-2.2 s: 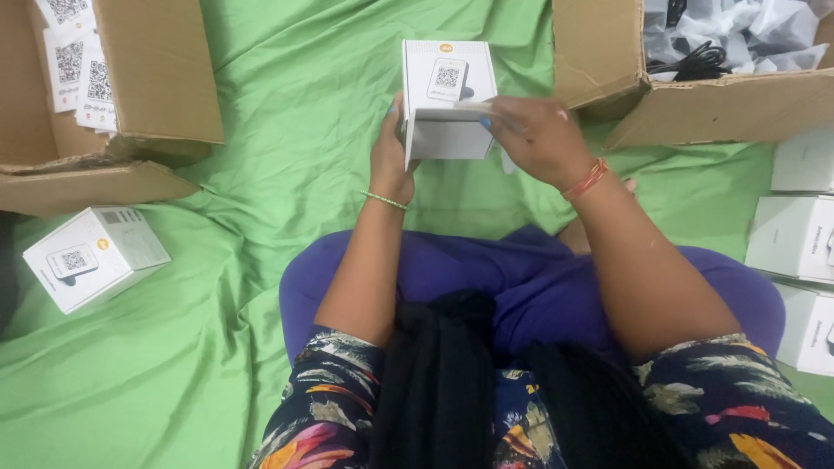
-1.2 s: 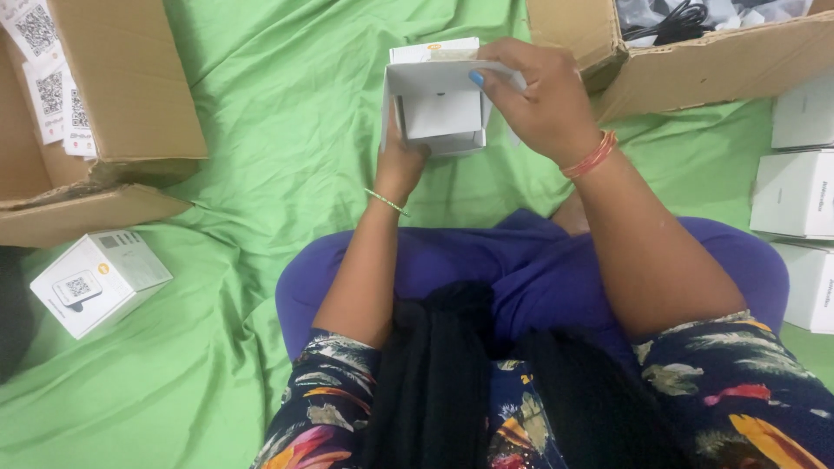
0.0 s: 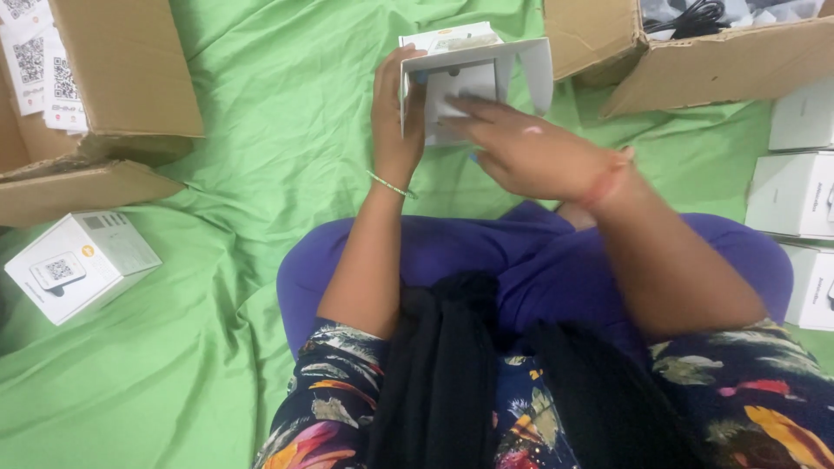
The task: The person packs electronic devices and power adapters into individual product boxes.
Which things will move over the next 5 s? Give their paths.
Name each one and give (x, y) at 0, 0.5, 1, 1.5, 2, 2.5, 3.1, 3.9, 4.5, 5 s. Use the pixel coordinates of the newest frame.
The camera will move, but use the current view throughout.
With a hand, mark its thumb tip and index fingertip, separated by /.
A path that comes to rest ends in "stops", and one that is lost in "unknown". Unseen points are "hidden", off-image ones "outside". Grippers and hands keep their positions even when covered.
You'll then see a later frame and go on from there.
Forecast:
white JioVoiceBox product box: (456, 81) (460, 77) (465, 70) (471, 66) (470, 75) (464, 83) (460, 88) (465, 72) (456, 65) (466, 59)
left hand: (420, 79)/(421, 55) (419, 79)/(417, 54) (413, 86)/(405, 52) (420, 92)/(413, 58) (424, 87)/(410, 54) (425, 77)/(420, 51) (432, 93)/(425, 53) stops
right hand: (481, 160)/(440, 122) (462, 140)/(444, 121) (457, 131)/(446, 94) (449, 136)/(448, 128) (500, 160)/(453, 146) (457, 148)/(464, 148) (490, 177)/(472, 132) (445, 125)/(441, 114) (431, 86)/(436, 64) (448, 104)/(441, 95)

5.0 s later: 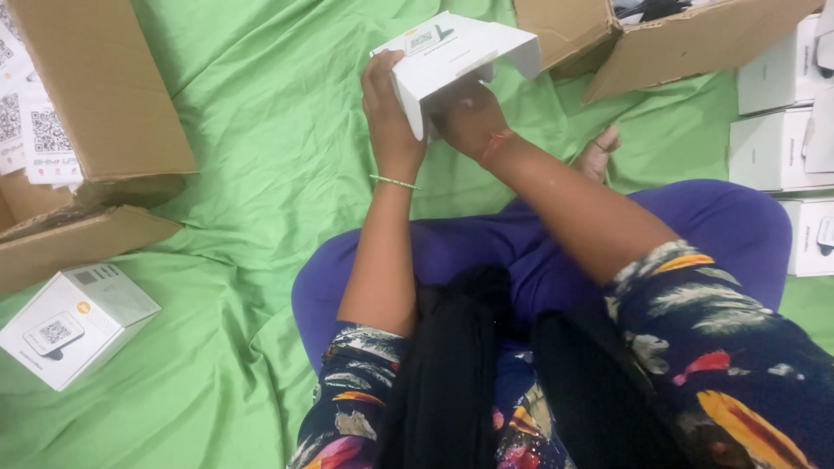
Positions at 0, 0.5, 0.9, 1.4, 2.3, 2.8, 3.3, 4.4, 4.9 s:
white JioVoiceBox product box: (447, 63) (482, 53) (558, 50) (558, 50) (456, 91) (466, 76) (478, 60) (489, 48) (483, 50)
wrapped power adapter with black cable: hidden (579, 89) outside hidden hidden hidden hidden hidden hidden
left hand: (413, 96)/(397, 52) (442, 134)/(405, 45) (394, 109)/(424, 75) (565, 72)/(579, 8) (437, 156)/(398, 92) (431, 101)/(385, 81) (400, 83)/(404, 72) (420, 88)/(391, 45) (435, 90)/(414, 64)
right hand: (433, 109)/(426, 101) (568, 124)/(551, 75) outside outside (505, 124)/(473, 92) (503, 81)/(499, 42) (525, 46)/(506, 25) (520, 66)/outside (511, 65)/(504, 34)

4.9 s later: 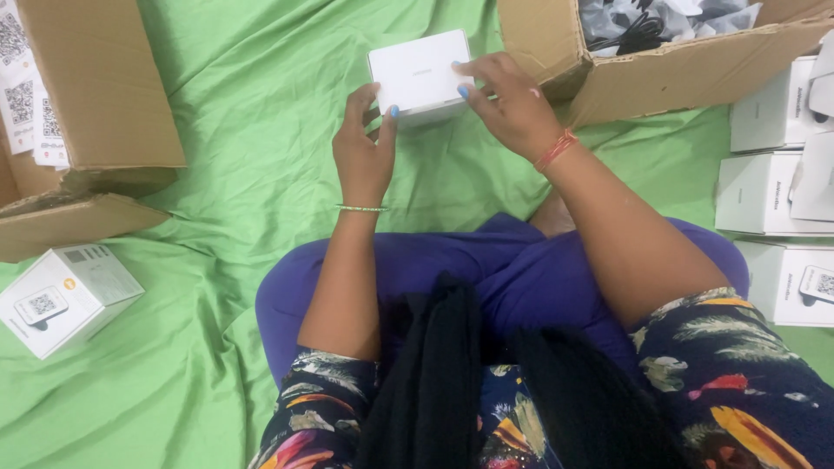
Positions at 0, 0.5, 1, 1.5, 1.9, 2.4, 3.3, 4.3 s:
white JioVoiceBox product box: (421, 79) (426, 87) (430, 106) (430, 114) (433, 100) (448, 91) outside outside
left hand: (393, 111)/(374, 86) (399, 122)/(369, 79) (405, 126)/(372, 85) (397, 124)/(374, 109) (405, 135)/(383, 99) (422, 126)/(412, 103) outside outside
right hand: (464, 92)/(457, 63) (464, 112)/(471, 33) (463, 138)/(468, 57) (452, 149)/(458, 74) (467, 110)/(474, 76) (491, 110)/(494, 68) outside outside

